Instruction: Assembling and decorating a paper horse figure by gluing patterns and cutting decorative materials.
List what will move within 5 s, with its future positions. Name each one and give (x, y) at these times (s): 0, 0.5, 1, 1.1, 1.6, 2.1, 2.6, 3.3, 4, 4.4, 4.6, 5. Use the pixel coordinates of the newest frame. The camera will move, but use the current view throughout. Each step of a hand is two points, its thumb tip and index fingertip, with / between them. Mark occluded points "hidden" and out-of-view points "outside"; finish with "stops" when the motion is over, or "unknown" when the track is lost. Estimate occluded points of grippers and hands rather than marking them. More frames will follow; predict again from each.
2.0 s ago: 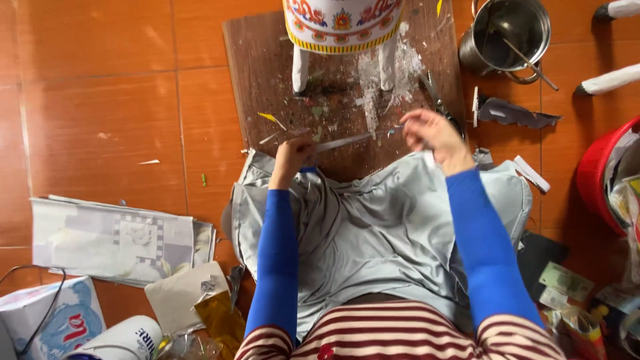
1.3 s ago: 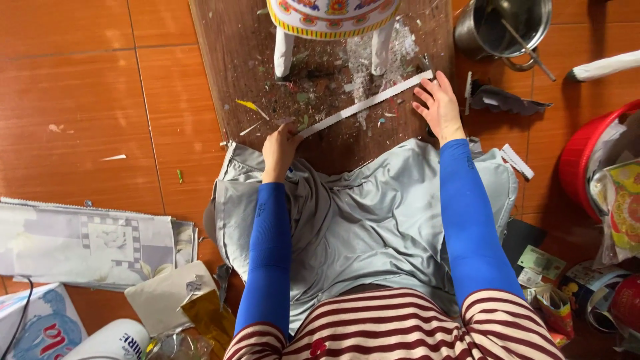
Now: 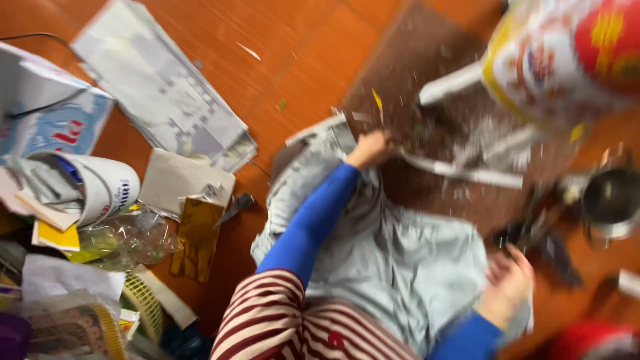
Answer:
blue foil strip with white back: (455, 172) (452, 143) (449, 141) (450, 141) (449, 141) (447, 143) (439, 150) (434, 149) (454, 148) (491, 144) stops
wooden glue brush: (524, 228) (447, 176) (451, 172) (466, 172) (454, 173) (449, 171) (523, 179) (533, 177) (549, 174) (479, 198) (463, 202) (457, 203)
left hand: (396, 145)/(399, 139) (383, 131)/(381, 127) (370, 137)/(374, 124) (369, 138)/(373, 130) (367, 144)/(365, 136) (364, 142)/(365, 138) (356, 145)/(359, 139) (355, 148)/(356, 144) (393, 156)/(394, 152) (442, 154)/(448, 152) (441, 148)/(449, 148) (443, 148)/(449, 151)
right hand: (508, 262)/(514, 248) (449, 211)/(452, 197) (449, 205)/(448, 189) (461, 206)/(462, 190) (451, 209)/(451, 190) (450, 209)/(446, 190) (516, 213)/(518, 193) (519, 206)/(520, 188) (523, 209)/(532, 197) (473, 232)/(479, 218) (466, 236)/(469, 223) (462, 235)/(463, 224)

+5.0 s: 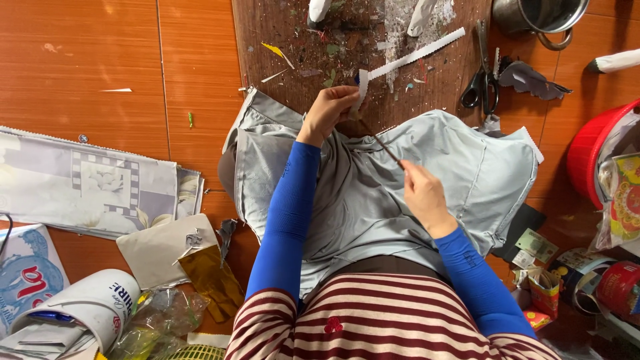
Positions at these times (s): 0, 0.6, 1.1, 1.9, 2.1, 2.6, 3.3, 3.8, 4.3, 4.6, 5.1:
blue foil strip with white back: (392, 66) (395, 62) (393, 67) (392, 67) (388, 68) (401, 67) (417, 70) outside outside outside outside
wooden glue brush: (383, 146) (409, 110) (405, 158) (416, 129) (407, 146) (616, 13) outside stops
left hand: (355, 92)/(363, 92) (357, 102)/(363, 89) (354, 99)/(358, 87) (352, 102)/(357, 88) (350, 100)/(357, 91) (339, 113)/(343, 100) (276, 53)/(267, 20) outside outside outside outside
right hand: (407, 171)/(403, 160) (421, 146)/(418, 133) (420, 170)/(416, 161) (421, 152)/(421, 144) (413, 160)/(411, 153) (564, 56)/(569, 46) (509, 127)/(515, 107) outside outside outside outside

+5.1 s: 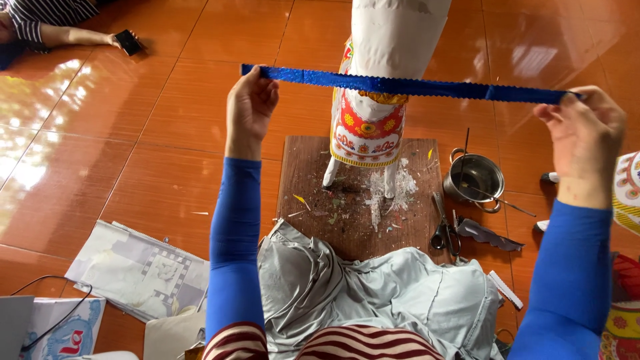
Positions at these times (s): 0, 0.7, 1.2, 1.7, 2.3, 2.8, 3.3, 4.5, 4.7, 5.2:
blue foil strip with white back: (410, 87) (379, 92) (371, 102) (362, 103) (362, 90) (357, 99) (408, 128) stops
wooden glue brush: (503, 201) (503, 201) (503, 201) (503, 201) (503, 201) (503, 201) (503, 201) (441, 190) (468, 146) (468, 120)
left hand: (254, 67)/(261, 70) (330, 61)/(337, 56) (338, 63)/(339, 60) (341, 64)/(336, 59) (323, 75)/(329, 55) (323, 79)/(328, 66) (311, 73)/(336, 65) (301, 214)/(306, 207) (337, 165)/(340, 143) (373, 123)/(367, 93)
right hand: (570, 100)/(570, 105) (425, 69)/(421, 66) (398, 66)/(394, 56) (390, 66)/(409, 50) (411, 83)/(402, 62) (394, 91)/(385, 76) (408, 92)/(393, 76) (450, 206)/(445, 204) (474, 191)/(473, 182) (500, 139)/(497, 133)

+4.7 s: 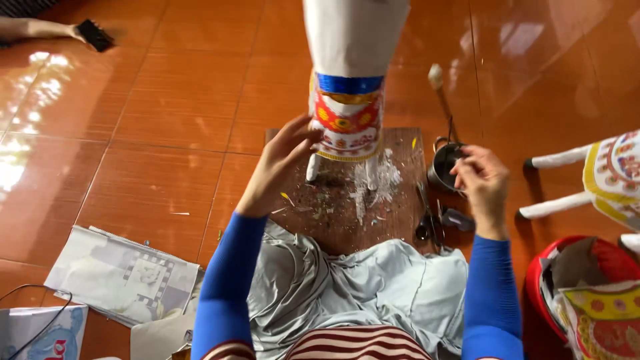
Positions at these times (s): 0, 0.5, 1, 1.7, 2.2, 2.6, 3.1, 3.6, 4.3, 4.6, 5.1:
wooden glue brush: (447, 112) (434, 83) (455, 37) (383, 3) (385, 17) (424, 127) (433, 153) (455, 162) stops
left hand: (308, 140)/(313, 117) (339, 91)/(335, 60) (347, 90)/(327, 53) (355, 89)/(335, 52) (366, 83)/(346, 46) (347, 96)/(323, 57) (282, 167)/(288, 151) (356, 244)/(359, 242) (331, 230)/(334, 229) (331, 235)/(333, 234) (333, 234)/(336, 234)
right hand: (458, 161)/(458, 152) (480, 103)/(477, 96) (484, 80)/(483, 77) (506, 11)/(492, 2) (475, 4)/(475, 5) unknown

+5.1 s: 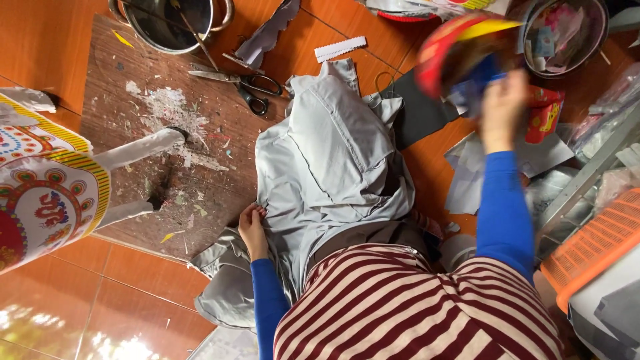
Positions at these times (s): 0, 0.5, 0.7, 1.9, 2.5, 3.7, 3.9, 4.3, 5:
round red tin: (465, 55) (399, 59) stops
blue foil rectangle: (478, 80) (394, 68) (389, 68) (469, 53) (469, 53) (469, 53) (469, 53) (469, 53) hidden
gold foil piece: hidden hidden hidden (401, 59) (450, 64) (458, 36) (458, 36) (458, 36) hidden
round white tin: (565, 35) (565, 35) (565, 35) (565, 35) (565, 35) (565, 35) (570, 37) (564, 51) (497, 110)
folded pink and blue banknotes: (558, 36) (558, 36) (558, 36) (558, 36) (558, 36) (558, 36) (548, 51) (529, 78) (500, 120)
right hand: (501, 80)/(503, 74) (418, 73)/(438, 52) (397, 85)/(408, 57) (402, 82)/(401, 77) (451, 77)/(450, 73) (542, 53)/(544, 51) (540, 38)/(544, 31) (541, 29)/(544, 29) (463, 137)/(464, 138)

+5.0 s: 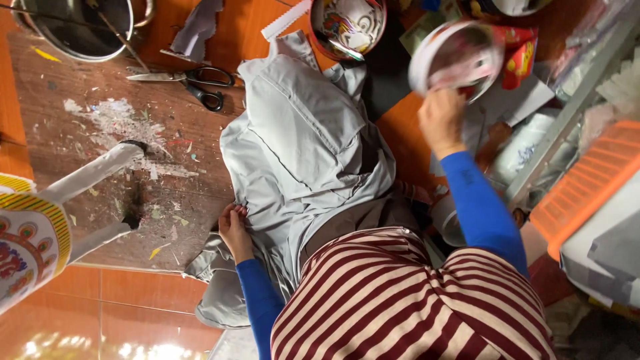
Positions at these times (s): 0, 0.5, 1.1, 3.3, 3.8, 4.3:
round white tin: (457, 62) (413, 95) (413, 95) hidden hidden hidden
folded pink and blue banknotes: (462, 72) (417, 94) (422, 100) hidden hidden hidden
small red paper cutout: hidden hidden (401, 106) hidden (206, 202) (220, 205)
left hand: (230, 210)/(232, 204) (230, 211)/(231, 204) (230, 212)/(231, 206) (206, 186)/(202, 178) (209, 213)/(208, 205) (221, 210)/(224, 207)
right hand: (427, 99)/(429, 99) (417, 122)/(415, 109) (437, 90)/(439, 88) unknown

